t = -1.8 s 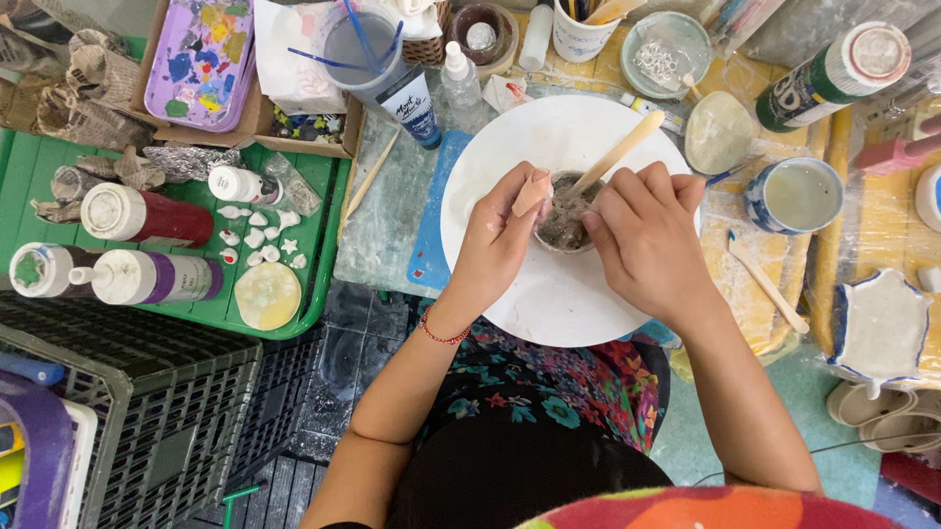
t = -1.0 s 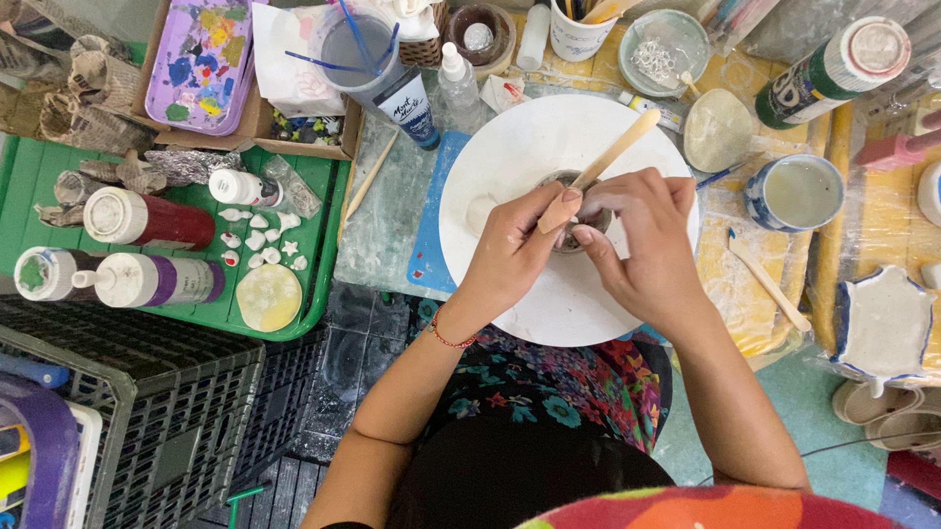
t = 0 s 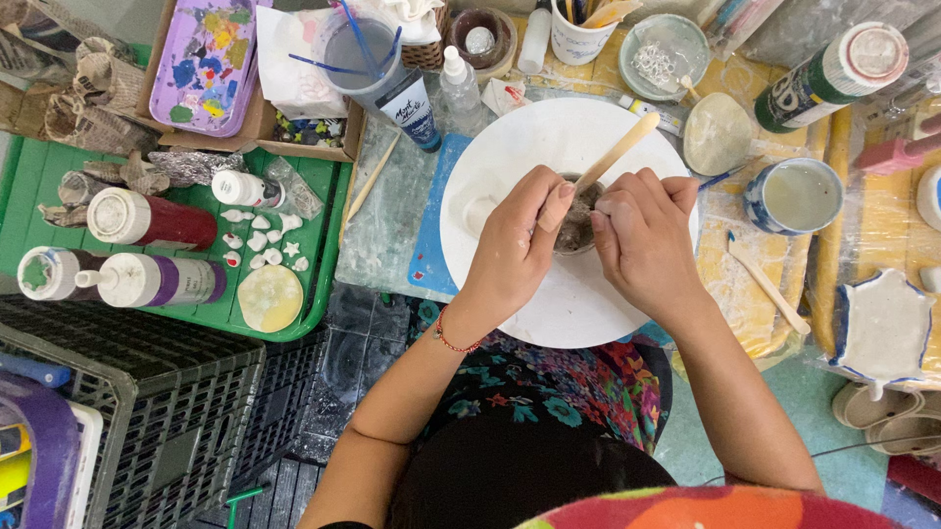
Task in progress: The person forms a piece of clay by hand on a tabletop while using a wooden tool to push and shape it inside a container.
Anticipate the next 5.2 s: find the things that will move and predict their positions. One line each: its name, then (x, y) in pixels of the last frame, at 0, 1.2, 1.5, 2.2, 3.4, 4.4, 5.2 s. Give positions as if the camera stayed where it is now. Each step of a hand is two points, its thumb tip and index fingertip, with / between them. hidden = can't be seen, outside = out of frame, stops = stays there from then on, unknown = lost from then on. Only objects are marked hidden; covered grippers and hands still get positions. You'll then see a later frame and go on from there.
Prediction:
left hand: (568, 191)/(561, 204) (566, 192)/(560, 192) (583, 199)/(573, 213) (592, 190)/(591, 216) (582, 174)/(558, 208) (590, 179)/(583, 207) (564, 170)/(548, 201)
right hand: (591, 212)/(601, 216) (588, 222)/(605, 221) (593, 215)/(604, 226) (584, 225)/(588, 234) (596, 212)/(604, 214) (578, 230)/(594, 216) (587, 225)/(604, 214)

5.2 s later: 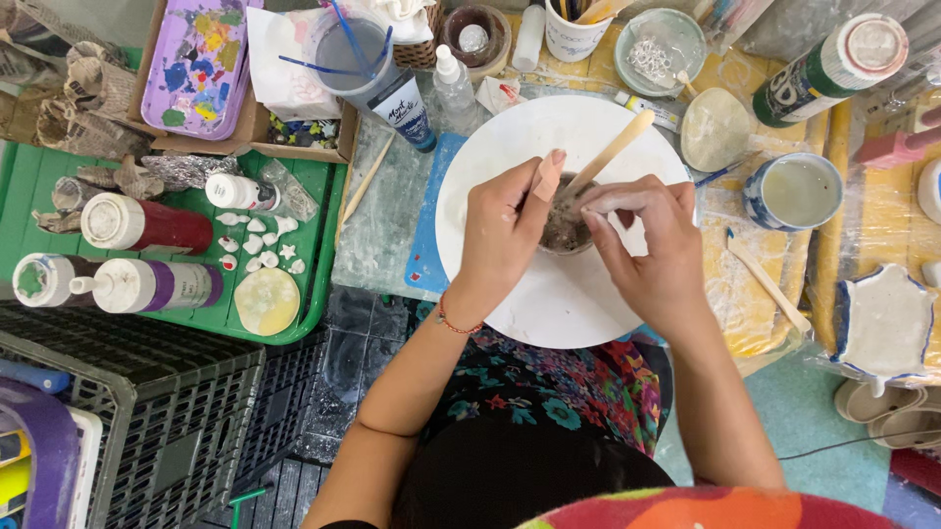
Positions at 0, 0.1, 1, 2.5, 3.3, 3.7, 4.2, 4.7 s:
small piece of gray-brown clay: (570, 210) (576, 206) (561, 202) (581, 219) (573, 233) (574, 234) (581, 225) (575, 215)
left hand: (559, 163)/(544, 195) (558, 169)/(545, 195) (534, 171)/(545, 164) (556, 206)/(551, 206) (569, 218)/(565, 227) (575, 211)/(566, 228) (581, 205)/(566, 220) (578, 192)/(563, 203)
right hand: (584, 219)/(601, 208) (592, 222)/(605, 203) (573, 214)/(591, 219) (594, 229)/(609, 212) (574, 236)/(592, 225) (580, 237)/(593, 223) (582, 225)/(598, 223) (579, 207)/(591, 202)

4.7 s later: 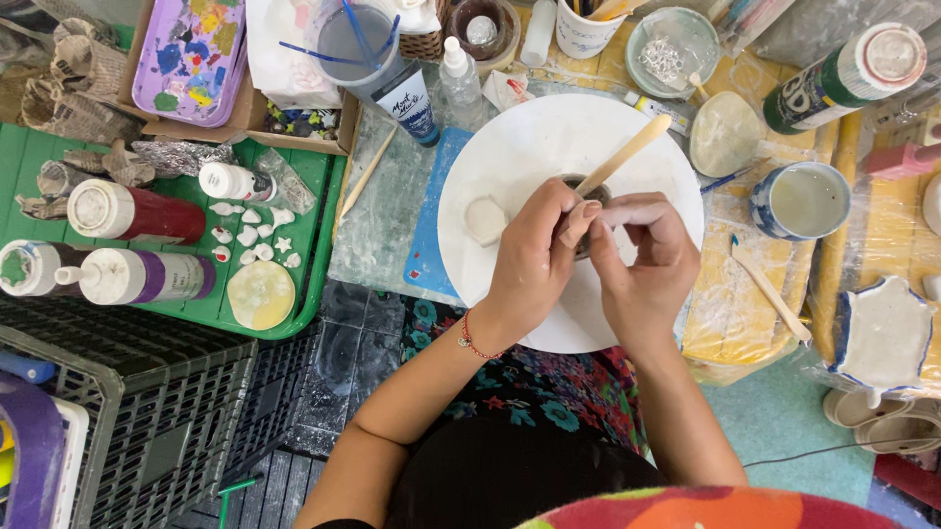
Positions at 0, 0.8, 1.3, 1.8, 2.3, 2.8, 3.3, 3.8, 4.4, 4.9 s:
small piece of gray-brown clay: (588, 231) (579, 213) (587, 222) (589, 224) (581, 216) (580, 214) (592, 215) (584, 217) (591, 219) (593, 221)
left hand: (592, 208)/(576, 218) (584, 191)/(565, 211) (591, 203)/(575, 219) (594, 206)/(572, 219) (585, 197)/(574, 200) (578, 185)/(570, 203) (583, 192)/(583, 213) (590, 186)/(588, 222) (596, 191)/(601, 212) (598, 196)/(591, 225)

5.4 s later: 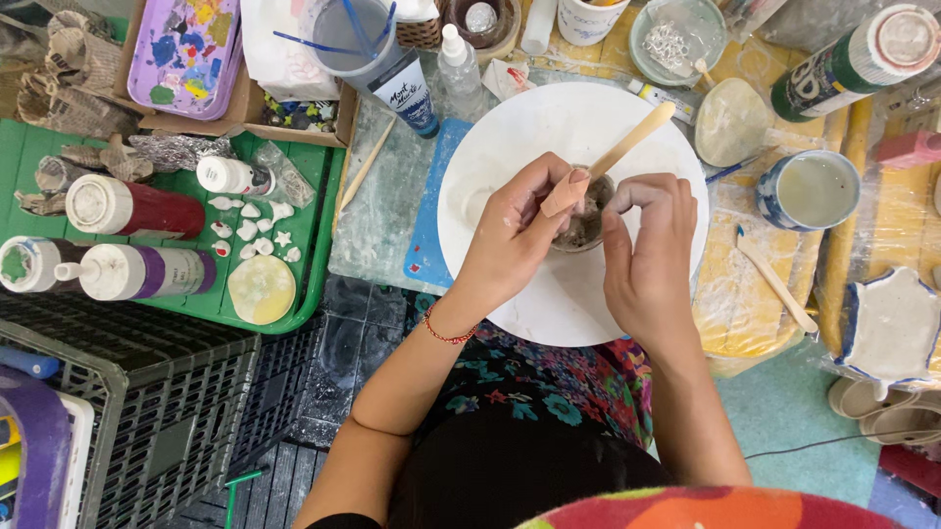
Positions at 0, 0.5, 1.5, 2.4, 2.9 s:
left hand: (579, 185)/(576, 206) (580, 183)/(575, 206) (586, 180)/(574, 216) (530, 201)/(551, 219) (553, 217)/(560, 169)
right hand: (609, 214)/(618, 204) (598, 213)/(610, 206) (584, 214)/(604, 199) (607, 220)/(617, 206) (604, 213)/(613, 203)

